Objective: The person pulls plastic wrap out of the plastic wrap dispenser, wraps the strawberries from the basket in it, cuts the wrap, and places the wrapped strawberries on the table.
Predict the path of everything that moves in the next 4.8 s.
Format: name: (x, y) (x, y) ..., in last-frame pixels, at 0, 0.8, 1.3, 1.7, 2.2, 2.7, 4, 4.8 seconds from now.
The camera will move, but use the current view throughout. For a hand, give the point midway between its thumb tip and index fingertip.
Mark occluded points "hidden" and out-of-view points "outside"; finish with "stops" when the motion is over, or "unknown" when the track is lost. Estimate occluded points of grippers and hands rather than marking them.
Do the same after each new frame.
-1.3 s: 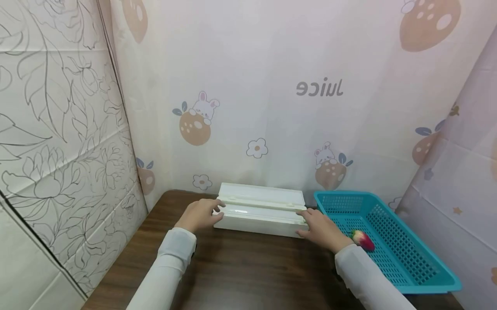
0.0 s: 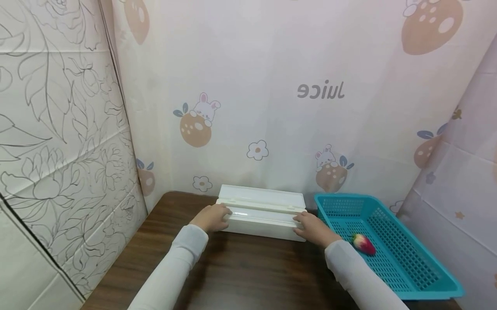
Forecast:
left hand: (236, 220) (237, 218) (237, 215) (237, 214) (236, 212) (236, 212) (235, 215) (235, 206)
right hand: (301, 227) (303, 225) (303, 223) (303, 222) (304, 221) (302, 221) (303, 220) (305, 213)

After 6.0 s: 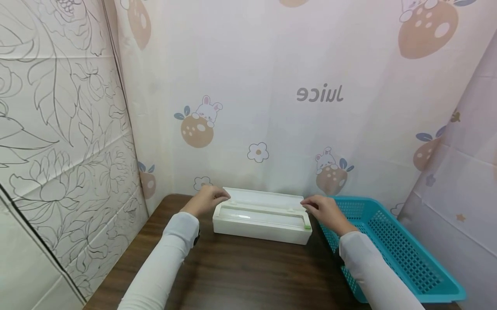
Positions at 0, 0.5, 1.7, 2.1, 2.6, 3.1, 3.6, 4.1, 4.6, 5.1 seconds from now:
clear plastic wrap sheet: (264, 210) (265, 206) (268, 202) (268, 200) (270, 197) (270, 196) (270, 195) (270, 193) (271, 190) (271, 188)
left hand: (236, 200) (237, 194) (236, 185) (237, 181) (238, 175) (237, 171) (236, 168) (235, 166) (235, 161) (235, 157)
right hand: (311, 207) (313, 202) (319, 193) (321, 188) (324, 182) (326, 180) (328, 177) (329, 175) (331, 171) (333, 167)

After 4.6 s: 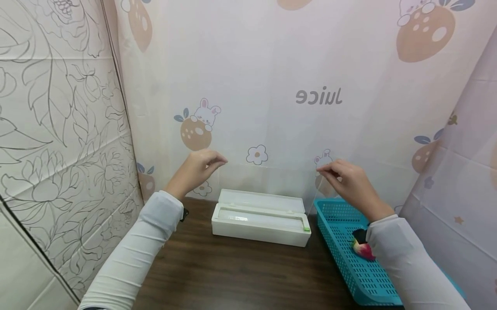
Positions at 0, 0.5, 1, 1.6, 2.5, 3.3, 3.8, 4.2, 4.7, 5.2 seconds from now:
clear plastic wrap sheet: (267, 193) (268, 191) (268, 190) (269, 187) (269, 190) (269, 198) (269, 207) (269, 223) (264, 243) (259, 256)
left hand: (232, 163) (231, 159) (231, 156) (231, 151) (229, 155) (225, 173) (221, 192) (218, 221) (212, 258) (215, 280)
right hand: (329, 175) (330, 171) (331, 167) (334, 162) (336, 168) (341, 188) (344, 207) (349, 230) (336, 262) (320, 285)

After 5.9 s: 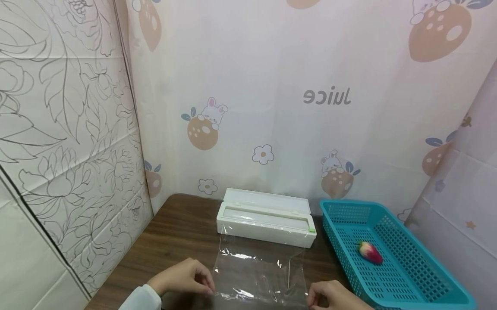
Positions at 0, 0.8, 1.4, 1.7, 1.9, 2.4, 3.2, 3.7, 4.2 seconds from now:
left hand: (218, 296) outside (222, 280) (223, 268) (225, 266) (235, 265) (246, 258) stops
right hand: outside outside outside (316, 303) (319, 300) (328, 280) (354, 244) (367, 237) (372, 243)

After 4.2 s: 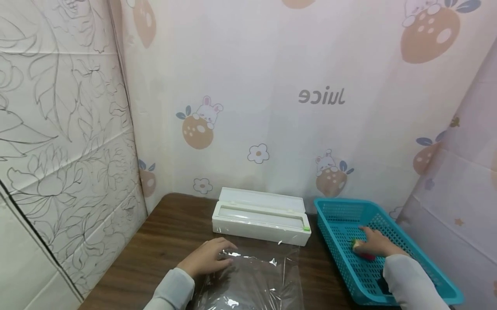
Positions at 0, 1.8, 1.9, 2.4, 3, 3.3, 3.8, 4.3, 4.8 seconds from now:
red and yellow strawberry: (363, 250) (356, 234) (356, 228) (354, 221) (334, 219) (323, 223) (299, 231) (272, 251) (259, 277)
left hand: (242, 257) (230, 252) (230, 252) (230, 251) (231, 253) (231, 253) (234, 254) (234, 256) (237, 262)
right hand: (365, 240) (364, 233) (363, 227) (360, 220) (338, 221) (326, 224) (302, 233) (277, 253) (263, 281)

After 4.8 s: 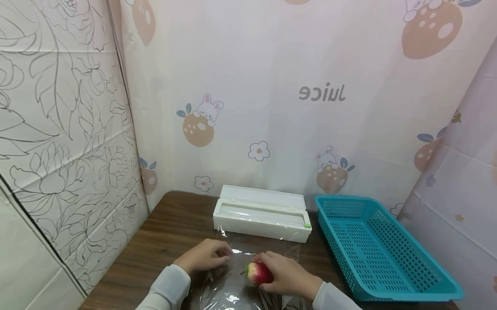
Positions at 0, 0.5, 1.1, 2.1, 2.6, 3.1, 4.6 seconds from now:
red and yellow strawberry: (259, 274) (256, 283) (256, 286) stops
left hand: (237, 259) (240, 264) (241, 266) (232, 293) (222, 309) outside (236, 281)
right hand: (263, 277) (261, 287) (260, 290) outside outside outside (293, 296)

